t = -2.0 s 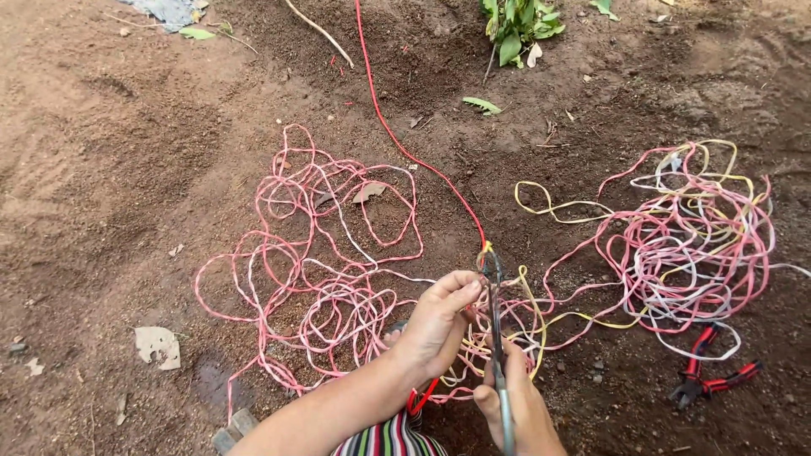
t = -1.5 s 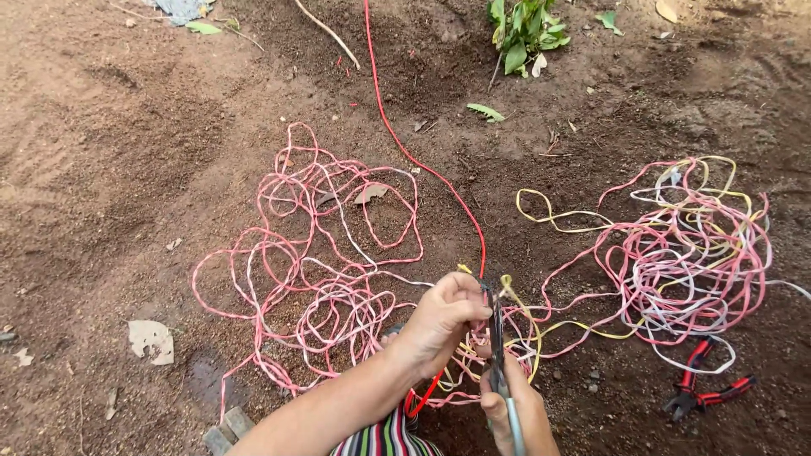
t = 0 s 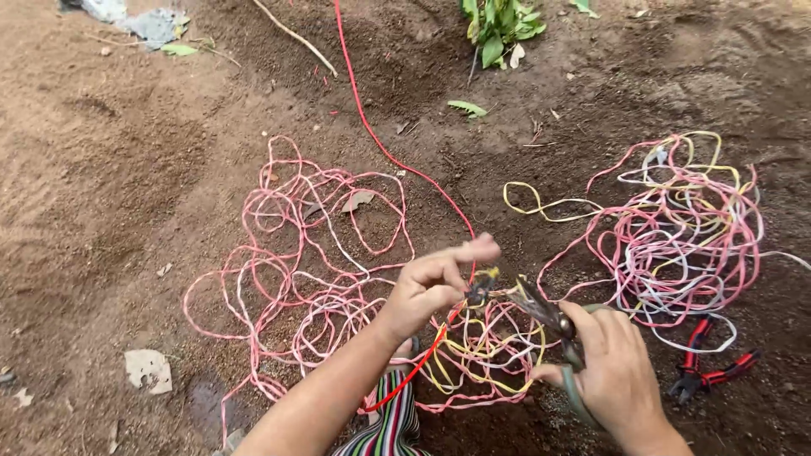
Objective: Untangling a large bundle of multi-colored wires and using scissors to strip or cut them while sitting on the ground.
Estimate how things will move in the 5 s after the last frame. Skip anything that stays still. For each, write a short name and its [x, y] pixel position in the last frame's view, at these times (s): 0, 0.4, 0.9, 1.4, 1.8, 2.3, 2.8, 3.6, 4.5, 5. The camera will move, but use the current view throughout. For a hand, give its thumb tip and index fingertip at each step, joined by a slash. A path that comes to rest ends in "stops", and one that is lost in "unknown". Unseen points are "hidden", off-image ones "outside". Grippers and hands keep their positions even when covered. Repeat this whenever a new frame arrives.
large green-handled scissors: [565, 332] [585, 350] [594, 337] [595, 342] [598, 337] [592, 327] [647, 335] [562, 333] [511, 405] [503, 397]
tangled pink and yellow wires with taped splice: [479, 336] [488, 346] [497, 349] [494, 351] [492, 349] [494, 345] [492, 342] [499, 343] [505, 327] [504, 326]
left hand: [462, 297]/[455, 300] [494, 314]/[497, 315] [497, 306]/[494, 314] [498, 304]/[487, 318] [498, 302]/[487, 316] [493, 295]/[480, 317] [484, 285]/[479, 305] [505, 326]/[502, 328] [469, 320]/[460, 311] [470, 321]/[462, 312]
right hand: [535, 374]/[565, 303] [550, 405]/[583, 317] [571, 355]/[603, 299] [588, 351]/[604, 305] [602, 349]/[612, 303] [623, 322]/[614, 298] [627, 372]/[611, 308] [518, 334]/[540, 297] [598, 430]/[485, 410] [596, 421]/[487, 398]

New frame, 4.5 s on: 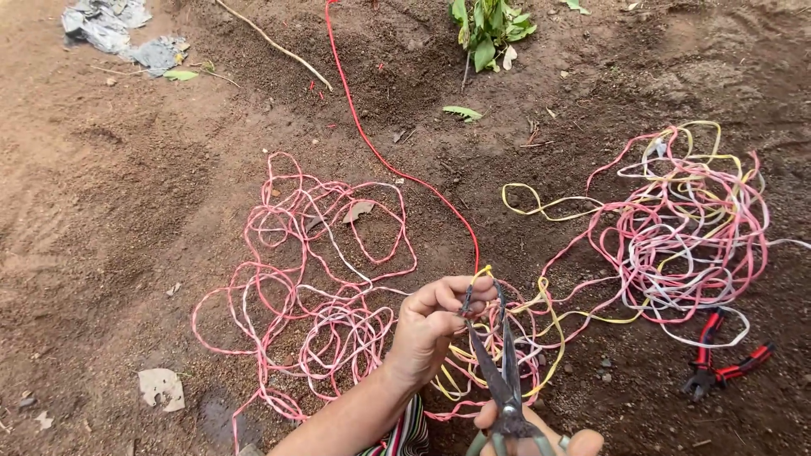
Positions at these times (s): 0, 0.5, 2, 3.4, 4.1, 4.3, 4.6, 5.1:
large green-handled scissors: [509, 410] [502, 403] [490, 391] [489, 394] [495, 387] [497, 386] [496, 386] [503, 385]
tangled pink and yellow wires with taped splice: [494, 332] [493, 331] [478, 327] [477, 330] [492, 327] stops
left hand: [459, 327]/[449, 319] [460, 328]/[451, 320] [435, 277]/[445, 291] [449, 299]/[458, 290] [467, 314]/[483, 276] [470, 314]/[484, 277] [472, 313]/[486, 279] [469, 310]/[483, 294]
right hand: [597, 431]/[484, 418] [595, 422]/[486, 405] [568, 407]/[466, 402] [517, 425]/[465, 401] [510, 404]/[468, 391] [505, 414]/[478, 383] [520, 406]/[475, 394] [543, 409]/[483, 402]

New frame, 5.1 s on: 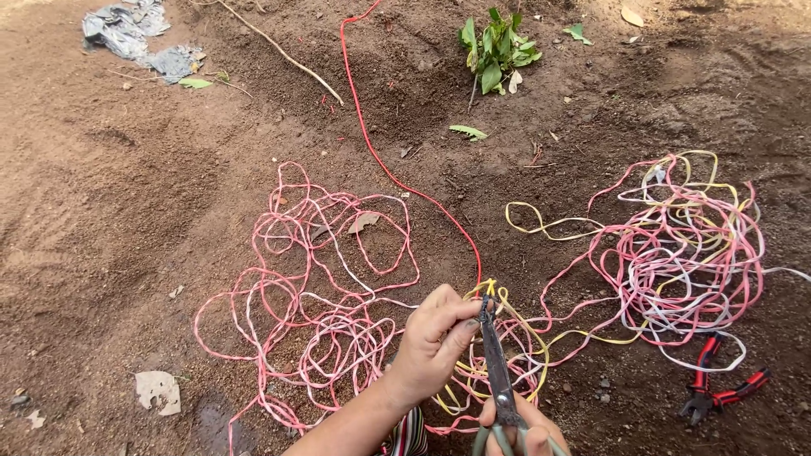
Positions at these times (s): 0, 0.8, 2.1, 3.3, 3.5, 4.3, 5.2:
large green-handled scissors: [504, 402] [541, 389] outside [708, 453] stops
tangled pink and yellow wires with taped splice: [497, 342] [481, 345] [562, 413] [539, 398] [530, 376] [515, 376] [530, 378]
left hand: [476, 324]/[490, 309] [470, 300]/[479, 297] [597, 398]/[607, 398] [562, 374]/[577, 363] [547, 349]/[551, 344] [534, 323]/[535, 324] [553, 345]/[546, 346]
right hand: [545, 427]/[483, 418] [553, 408]/[533, 392] [647, 416]/[706, 405] [597, 361]/[610, 327] [601, 351]/[623, 316] [555, 348]/[594, 311] [573, 345]/[591, 314]

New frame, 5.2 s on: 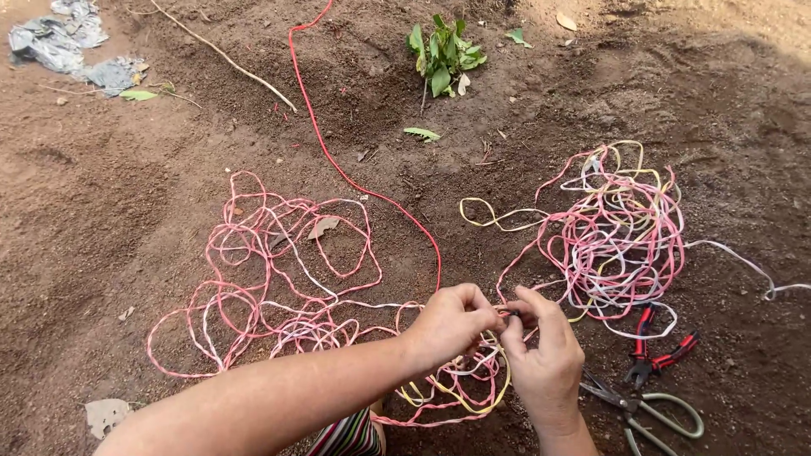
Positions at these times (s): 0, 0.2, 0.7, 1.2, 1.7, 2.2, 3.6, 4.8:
large green-handled scissors: [630, 405] [630, 405] [630, 405] [630, 405] [630, 405] [630, 399] [483, 348] [488, 358]
tangled pink and yellow wires with taped splice: [475, 355] [481, 361] [490, 349] [488, 357] [501, 346] [498, 347] [451, 344] [452, 346]
left hand: [494, 322]/[488, 323] [497, 341]/[495, 335] [496, 362]/[501, 359] [507, 420]/[509, 415] [507, 409]/[504, 408] [521, 394]/[519, 385] [463, 325]/[457, 322] [462, 319]/[457, 315]
right hand: [514, 321]/[525, 290] [515, 333]/[528, 294] [504, 355]/[518, 351] [530, 419]/[552, 414] [602, 406]/[604, 380] [658, 439]/[652, 397] [512, 417]/[483, 339] [498, 392]/[475, 342]

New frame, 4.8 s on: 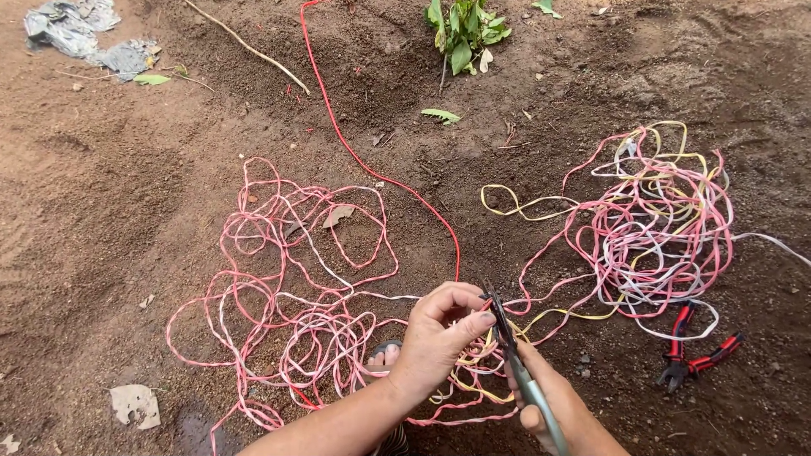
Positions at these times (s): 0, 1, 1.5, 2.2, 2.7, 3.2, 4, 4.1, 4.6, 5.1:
large green-handled scissors: [517, 361] [515, 361] [556, 353] [617, 396] [649, 393] [649, 393] [649, 393] [649, 393] [624, 389] [634, 397]
tangled pink and yellow wires with taped splice: [479, 348] [484, 344] [486, 351] [487, 358] [508, 362] [511, 363] [508, 348] [510, 349] [510, 351] [515, 359]
left hand: [490, 320]/[484, 315] [491, 324]/[479, 335] [468, 318]/[461, 327] [471, 354]/[457, 329] [495, 385]/[482, 374] [516, 354]/[505, 342] [514, 377]/[517, 369] [516, 379]/[517, 371] [501, 356]/[510, 357] [482, 345]/[504, 346]
right hand: [527, 396]/[500, 339] [518, 407]/[497, 350] [560, 342]/[533, 335] [623, 429]/[630, 384] [534, 388]/[519, 348] [533, 375]/[539, 376] [533, 376]/[532, 350] [531, 375]/[533, 351] [644, 394]/[656, 382] [650, 436]/[657, 381]

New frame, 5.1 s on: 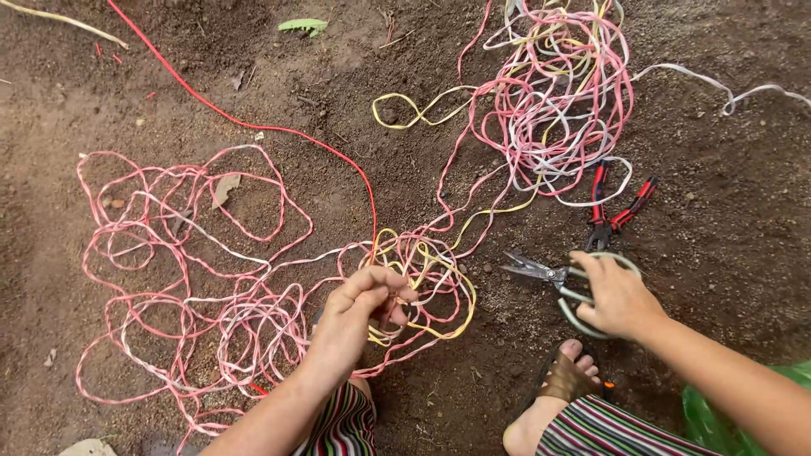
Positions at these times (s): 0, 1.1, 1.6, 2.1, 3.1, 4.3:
large green-handled scissors: [560, 276] [469, 332] [454, 335] [446, 332] [419, 335] [428, 340]
tangled pink and yellow wires with taped splice: [418, 289] [373, 302] [371, 303] [371, 297] [369, 293] [363, 293]
left hand: [381, 288]/[404, 280] [366, 287]/[342, 223] [358, 289]/[331, 225] [360, 287]/[337, 220] [351, 280]/[316, 218] [353, 281]/[319, 230]
right hand: [581, 305]/[578, 253] [501, 342]/[455, 347] [541, 320]/[445, 349] [521, 339]/[433, 343] [465, 346]/[413, 356] [481, 336]/[417, 356]

